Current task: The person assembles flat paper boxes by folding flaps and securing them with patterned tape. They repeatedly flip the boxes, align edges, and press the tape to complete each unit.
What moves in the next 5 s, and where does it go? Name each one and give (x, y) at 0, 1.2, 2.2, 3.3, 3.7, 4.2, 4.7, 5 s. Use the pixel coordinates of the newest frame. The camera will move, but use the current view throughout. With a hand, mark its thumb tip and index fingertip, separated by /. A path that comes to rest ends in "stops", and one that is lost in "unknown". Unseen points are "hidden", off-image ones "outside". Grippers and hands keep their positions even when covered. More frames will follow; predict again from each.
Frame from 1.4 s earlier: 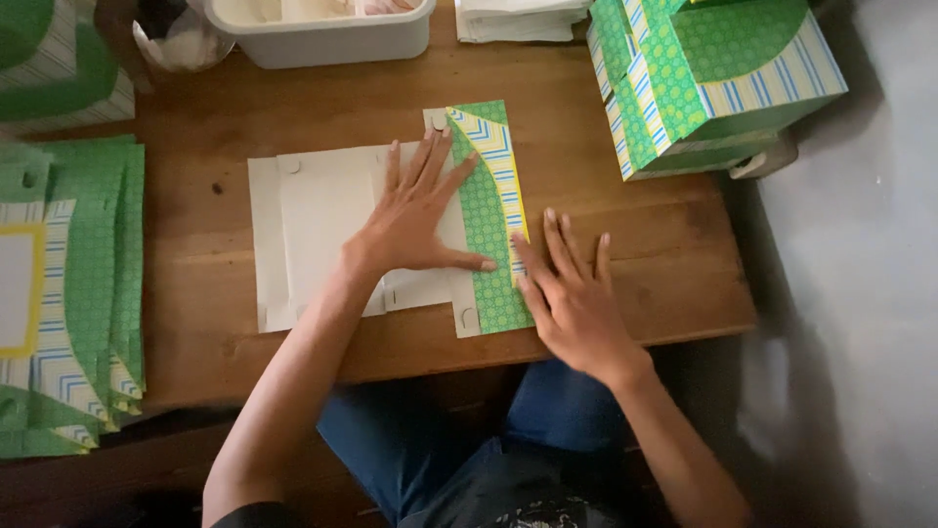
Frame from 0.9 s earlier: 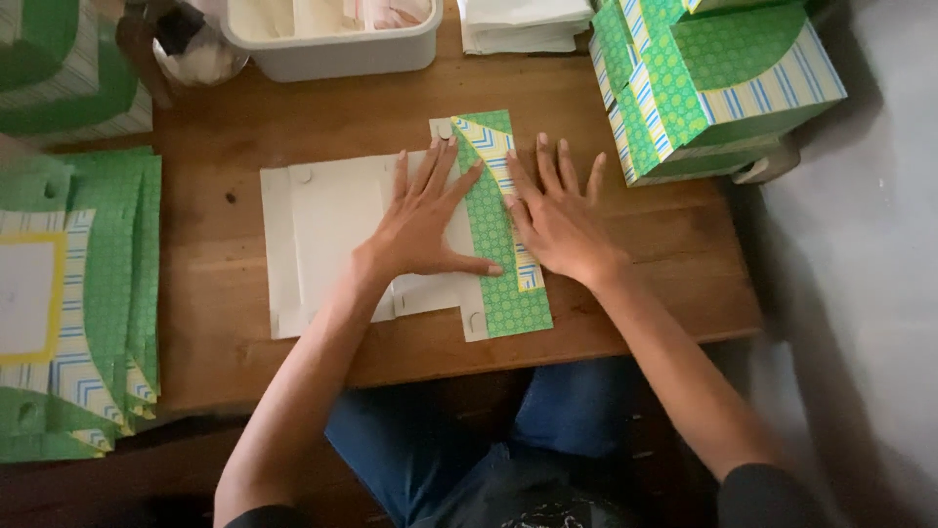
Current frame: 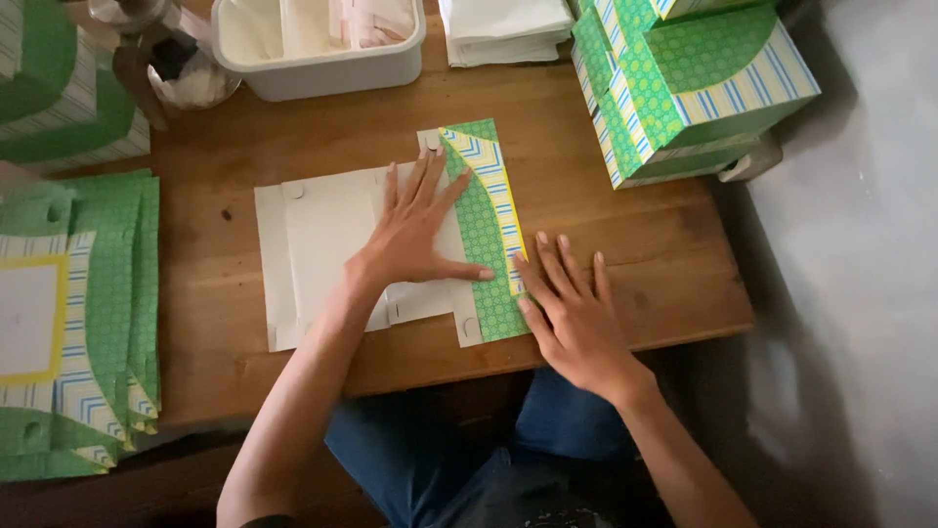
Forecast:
green patterned flat paper box: (399, 243) (402, 241) (399, 244) (397, 235) (403, 236) (405, 209) (383, 122) (402, 156)
left hand: (494, 281)/(469, 173) (491, 270)/(461, 166) (491, 273)/(462, 167) (483, 253)/(414, 118) (463, 218)/(410, 117) (384, 190)/(374, 133) (115, 156)/(179, 126) (185, 167)/(190, 140)
right hand: (521, 302)/(513, 255) (492, 196)/(487, 159) (507, 264)/(497, 226) (479, 236)/(458, 231) (504, 215)/(489, 204) (526, 160)/(529, 154) (572, 101)/(584, 98) (553, 113)/(562, 118)

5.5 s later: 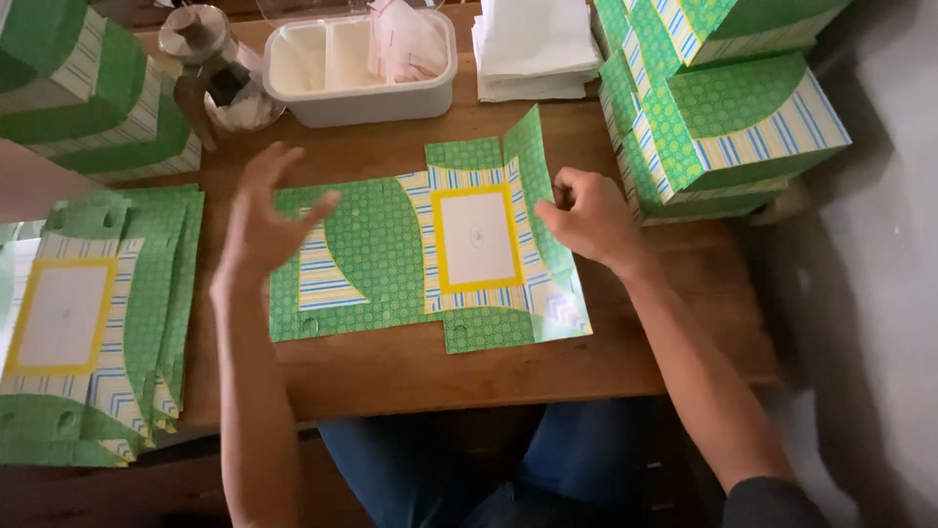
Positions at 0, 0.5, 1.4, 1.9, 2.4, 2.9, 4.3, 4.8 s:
green patterned flat paper box: (432, 249) (424, 248) (400, 250) (410, 269) (409, 270) stops
left hand: (341, 206)/(305, 152) (493, 308)/(496, 225) (492, 303)/(479, 215) (509, 327)/(493, 229) stops
right hand: (548, 209)/(560, 215) (537, 207)/(549, 211) (506, 262)/(493, 228) (526, 325)/(516, 282) (513, 271)/(507, 233) (501, 220)/(499, 185) (514, 370)/(509, 315) (510, 314)/(505, 269)

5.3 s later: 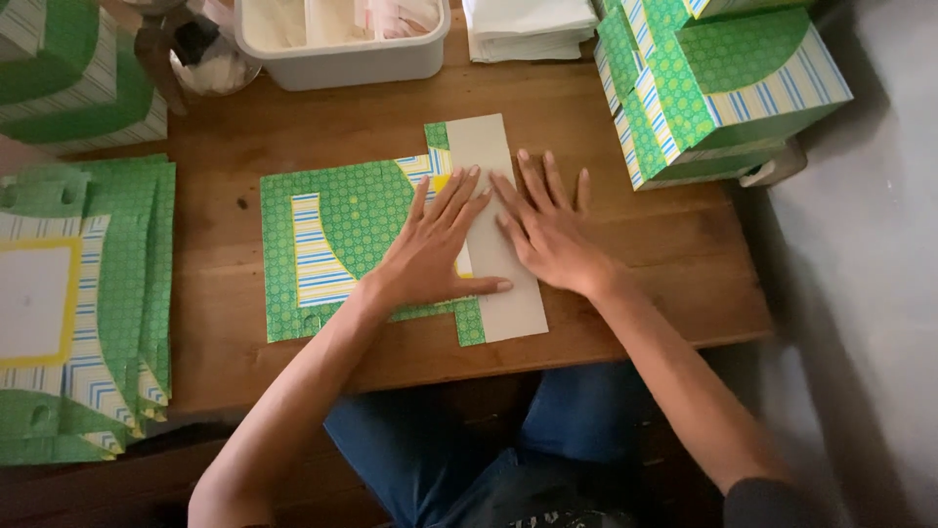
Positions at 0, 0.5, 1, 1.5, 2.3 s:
right hand: (499, 217)/(494, 175) (493, 181)/(486, 143) (505, 246)/(498, 201) (528, 330)/(516, 282) (508, 231)/(500, 193)

